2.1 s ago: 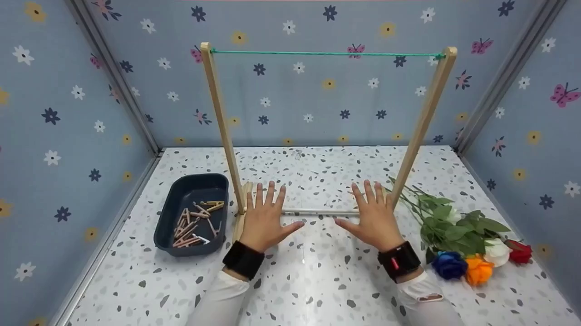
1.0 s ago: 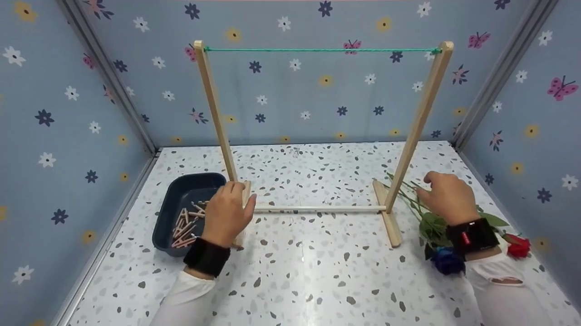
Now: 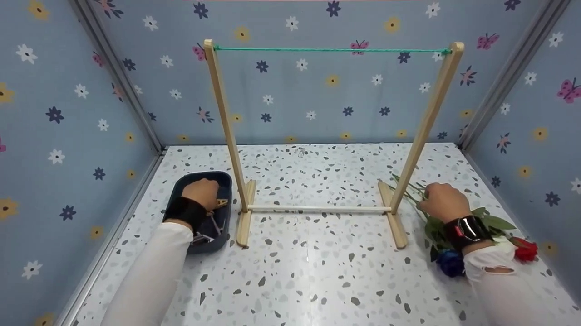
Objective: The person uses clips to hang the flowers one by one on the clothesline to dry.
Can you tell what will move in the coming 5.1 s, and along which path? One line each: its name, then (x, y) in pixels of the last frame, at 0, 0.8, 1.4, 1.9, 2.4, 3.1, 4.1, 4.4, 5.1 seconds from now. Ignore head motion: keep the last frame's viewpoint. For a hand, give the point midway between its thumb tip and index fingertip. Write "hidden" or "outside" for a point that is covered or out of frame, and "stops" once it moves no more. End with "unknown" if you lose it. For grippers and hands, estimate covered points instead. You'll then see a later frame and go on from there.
yellow clothespin: (221, 203) (222, 195) (211, 174) (204, 169) (198, 165) (214, 161) (228, 132) (231, 107) (220, 58)
orange rose: hidden hidden hidden hidden hidden (453, 216) (451, 167) (403, 164) (326, 156)
left hand: (212, 193) (211, 196) (200, 178) (195, 170) (191, 166) (206, 164) (216, 137) (220, 111) (207, 61)
right hand: (417, 200) (416, 201) (414, 200) (412, 199) (409, 198) (429, 168) (447, 125) (395, 130) (314, 124)

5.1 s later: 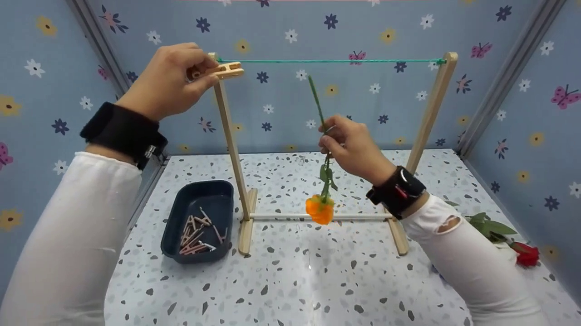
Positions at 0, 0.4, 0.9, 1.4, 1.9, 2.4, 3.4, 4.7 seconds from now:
yellow clothespin: (223, 71) (221, 58) (226, 53) (225, 51) (231, 54) (233, 57) (234, 59) (230, 57)
orange rose: (327, 163) (294, 151) (277, 144) (280, 140) (264, 142) (260, 145) (260, 146) (260, 133)
left hand: (211, 73) (210, 55) (216, 47) (216, 44) (221, 45) (222, 46) (224, 49) (201, 33)
right hand: (314, 133) (283, 118) (263, 100) (254, 91) (245, 94) (240, 100) (241, 101) (260, 96)

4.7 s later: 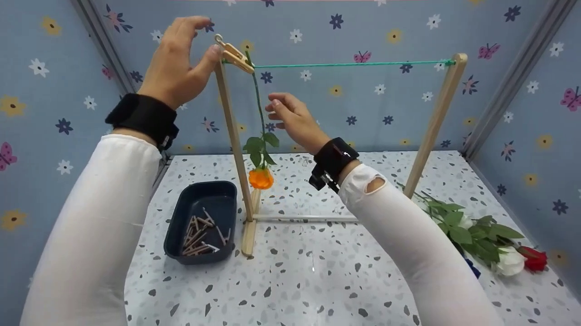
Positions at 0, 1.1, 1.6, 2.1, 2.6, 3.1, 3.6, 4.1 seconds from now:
pink clothespin: hidden hidden hidden hidden (215, 212) (220, 207) (288, 230) (325, 237)
left hand: (207, 34) (216, 190) (208, 206) (209, 214) (205, 208) (207, 209) (276, 228) (315, 236)
right hand: (265, 97) (307, 168) (320, 208) (330, 221) (339, 227) (337, 227) (323, 229) (327, 234)

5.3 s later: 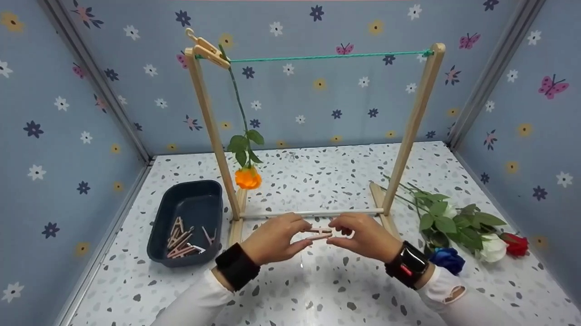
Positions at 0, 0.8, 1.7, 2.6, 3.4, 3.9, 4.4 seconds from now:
pink clothespin: (317, 234) (308, 234) (306, 236) (304, 236) (296, 219) (277, 183) (264, 123)
white rose: (463, 227) (463, 227) (463, 227) (456, 220) (465, 192) (447, 193) (406, 194)
left hand: (305, 233) (297, 234) (294, 235) (293, 235) (284, 217) (266, 183) (250, 127)
right hand: (323, 232) (394, 195) (395, 197) (409, 188) (446, 125) (456, 129) (405, 135)

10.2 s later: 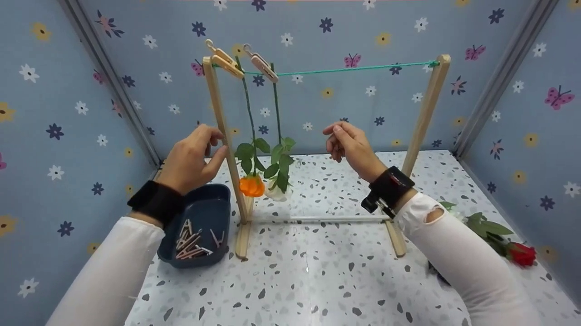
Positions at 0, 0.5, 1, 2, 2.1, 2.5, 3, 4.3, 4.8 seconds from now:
pink clothespin: hidden hidden hidden hidden hidden hidden (188, 226) (309, 216) (310, 223)
left hand: (218, 141) (208, 181) unknown
right hand: (323, 128) (338, 164) (348, 192) (349, 206) (349, 206) (347, 208) (346, 209) (305, 222) (309, 227)

